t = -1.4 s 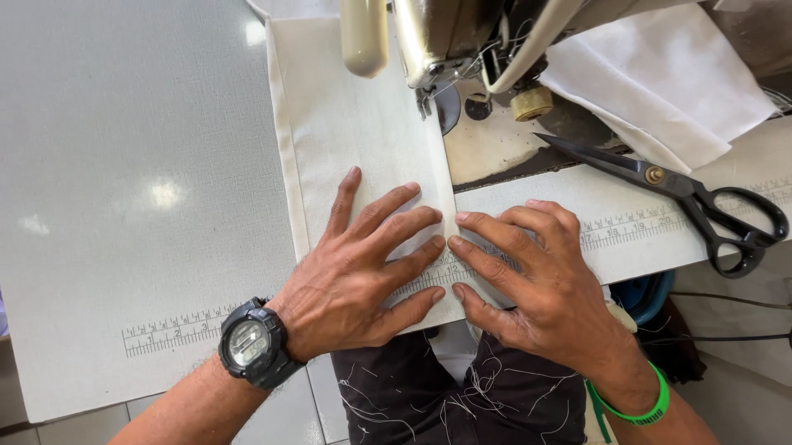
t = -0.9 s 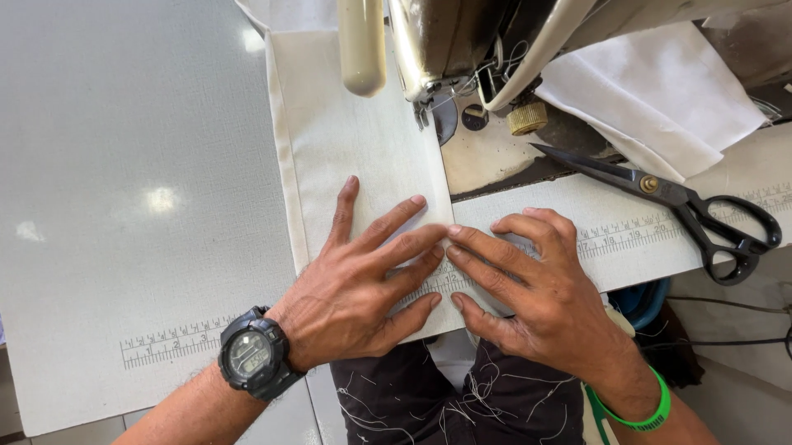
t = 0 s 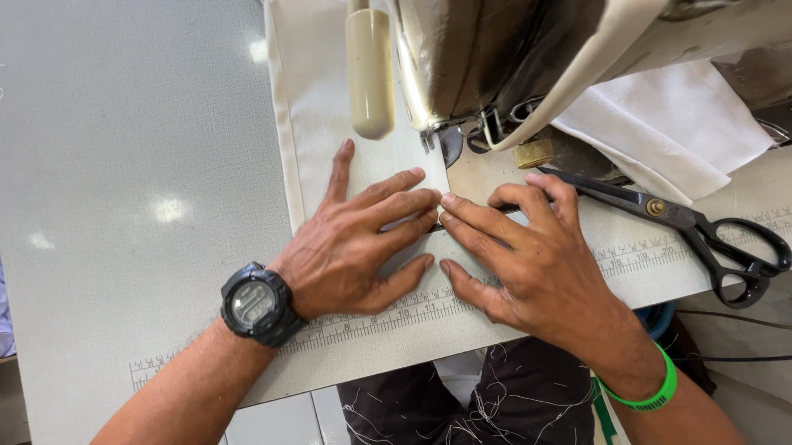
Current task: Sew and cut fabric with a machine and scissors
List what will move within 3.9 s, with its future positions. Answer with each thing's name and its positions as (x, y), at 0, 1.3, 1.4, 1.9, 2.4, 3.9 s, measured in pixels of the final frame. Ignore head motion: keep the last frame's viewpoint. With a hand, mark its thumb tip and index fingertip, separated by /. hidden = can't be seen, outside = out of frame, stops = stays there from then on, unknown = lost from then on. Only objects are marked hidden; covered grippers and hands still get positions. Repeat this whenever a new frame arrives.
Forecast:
chain of stitched white fabric pieces: (334, 117) (321, 72) (319, 70) (306, 25) (310, 35) (237, 150)
left hand: (431, 261)/(440, 219) (424, 202)/(424, 165) (422, 197)/(423, 158) (389, 145)/(358, 95) (243, 77)/(194, 30) (230, 141)/(180, 89)
right hand: (439, 262)/(442, 211) (434, 218)/(439, 162) (434, 218)/(438, 155) (450, 209)/(460, 186) (443, 198)/(469, 208) (399, 211)/(422, 195)

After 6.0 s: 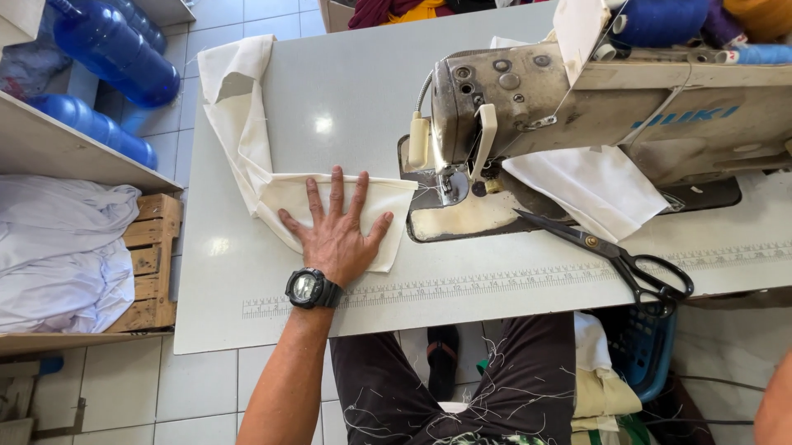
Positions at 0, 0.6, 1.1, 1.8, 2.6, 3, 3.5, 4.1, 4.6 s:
chain of stitched white fabric pieces: (262, 179) (201, 247) (207, 260) (238, 262) (261, 248) (263, 245) stops
large black tailor's scissors: (601, 246) (582, 259) (555, 274) (422, 349) (335, 278) (331, 266) (350, 281) (370, 291) (382, 300)
left hand: (389, 213)/(366, 174) (328, 265)/(284, 225) (358, 291)/(344, 250) (380, 289)/(349, 250) (389, 291)/(365, 255) stops

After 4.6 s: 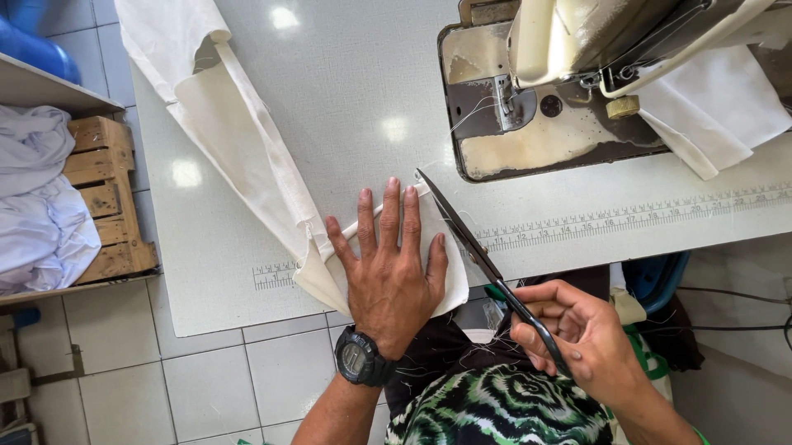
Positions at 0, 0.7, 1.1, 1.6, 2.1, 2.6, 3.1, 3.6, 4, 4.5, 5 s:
chain of stitched white fabric pieces: (272, 179) (267, 171) (267, 173) (267, 174) (266, 169) (268, 171) (266, 196) (256, 193) (337, 247) (333, 293) (338, 284)
large black tailor's scissors: (490, 269) (500, 265) (486, 251) (484, 258) (483, 250) (490, 251) (579, 250) (626, 155) (613, 154) (567, 139) (610, 309)
left hand: (441, 233)/(413, 188) (446, 235)/(414, 188) (448, 235)/(421, 188) (447, 234)/(421, 188) (446, 233)/(423, 188) (447, 233)/(423, 187) (437, 264)/(443, 254) (288, 223)/(250, 185) (429, 387)/(440, 368) (359, 404)/(322, 358) (404, 384)/(370, 363)
right hand: (518, 328)/(512, 299) (544, 312)/(525, 300) (507, 317)/(510, 278) (517, 323)/(508, 289) (495, 307)/(501, 278) (502, 316)/(510, 277) (601, 334)/(607, 277) (647, 229)/(651, 187) (631, 199)/(636, 167) (573, 147)/(589, 146) (546, 315)/(520, 299)

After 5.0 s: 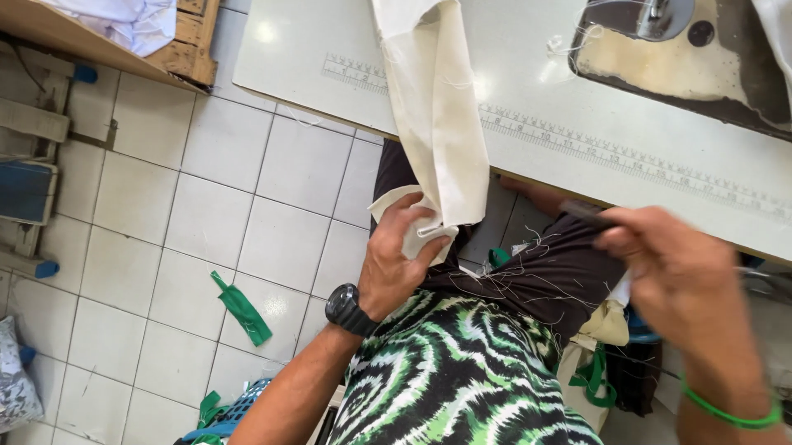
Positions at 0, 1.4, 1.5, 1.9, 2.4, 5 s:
chain of stitched white fabric pieces: (439, 124) (439, 134) (439, 133) (439, 134) (447, 133) outside
large black tailor's scissors: (693, 251) (583, 271) (563, 268) (540, 261) (564, 270) (650, 355)
left hand: (447, 242)/(427, 210) (418, 265)/(422, 256) (421, 265)/(423, 256) (422, 250)/(421, 192) (427, 250)/(436, 221) outside
right hand: (618, 238)/(603, 213) (495, 255)/(500, 244) (474, 256)/(477, 244) (453, 252)/(456, 233) (483, 250)/(476, 221) (547, 315)/(537, 320)

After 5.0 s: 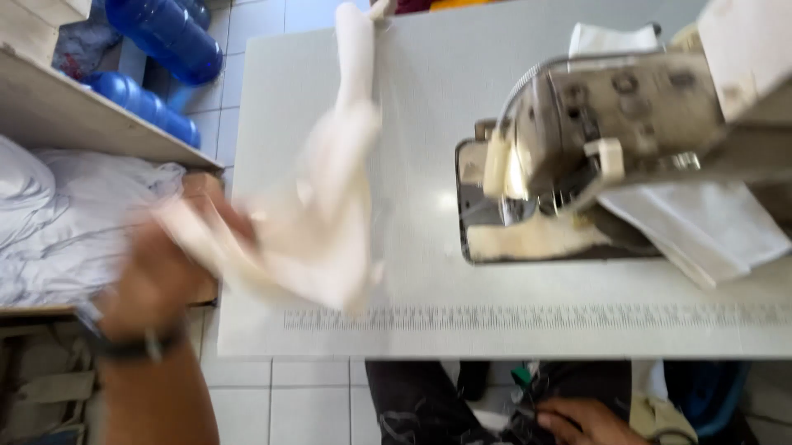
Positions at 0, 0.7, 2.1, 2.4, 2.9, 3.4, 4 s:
chain of stitched white fabric pieces: (328, 204) (374, 373) (414, 358) (396, 369) (357, 357) (375, 333) (427, 342)
large black tailor's scissors: (643, 438) (538, 411) (491, 418) (515, 396) (418, 408) (436, 384) (493, 403)
left hand: (214, 229)/(265, 233) outside outside/(388, 439) outside outside outside (428, 435)/(406, 423)
right hand: (536, 418)/(532, 424) (493, 415)/(495, 398) (421, 403)/(413, 386) (471, 375)/(466, 346) (379, 416)/(389, 377) (388, 376)/(378, 371) (456, 382)/(457, 383)

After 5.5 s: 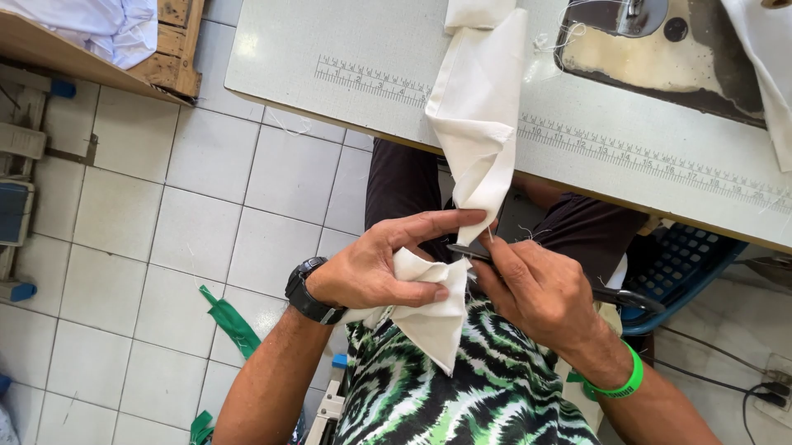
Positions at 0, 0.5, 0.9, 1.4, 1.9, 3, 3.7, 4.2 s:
chain of stitched white fabric pieces: (476, 173) (367, 229) (336, 277) (379, 248) (414, 231) (419, 215) stops
large black tailor's scissors: (563, 282) (602, 247) (525, 233) (437, 227) (467, 214) (571, 294) (568, 287) (557, 295)
left hand: (451, 290)/(479, 216) (344, 382)/(338, 351) outside (298, 304)/(281, 276) (419, 303)/(413, 290) (416, 288)/(422, 271) (425, 295)/(429, 278) (422, 304)/(420, 291)
right hand: (478, 259)/(492, 234) (559, 234)/(554, 199) (481, 223)/(474, 204) (391, 224)/(410, 234) (417, 193)/(422, 204) (501, 273)/(490, 248) (463, 262)/(462, 233) (469, 269)/(472, 253)

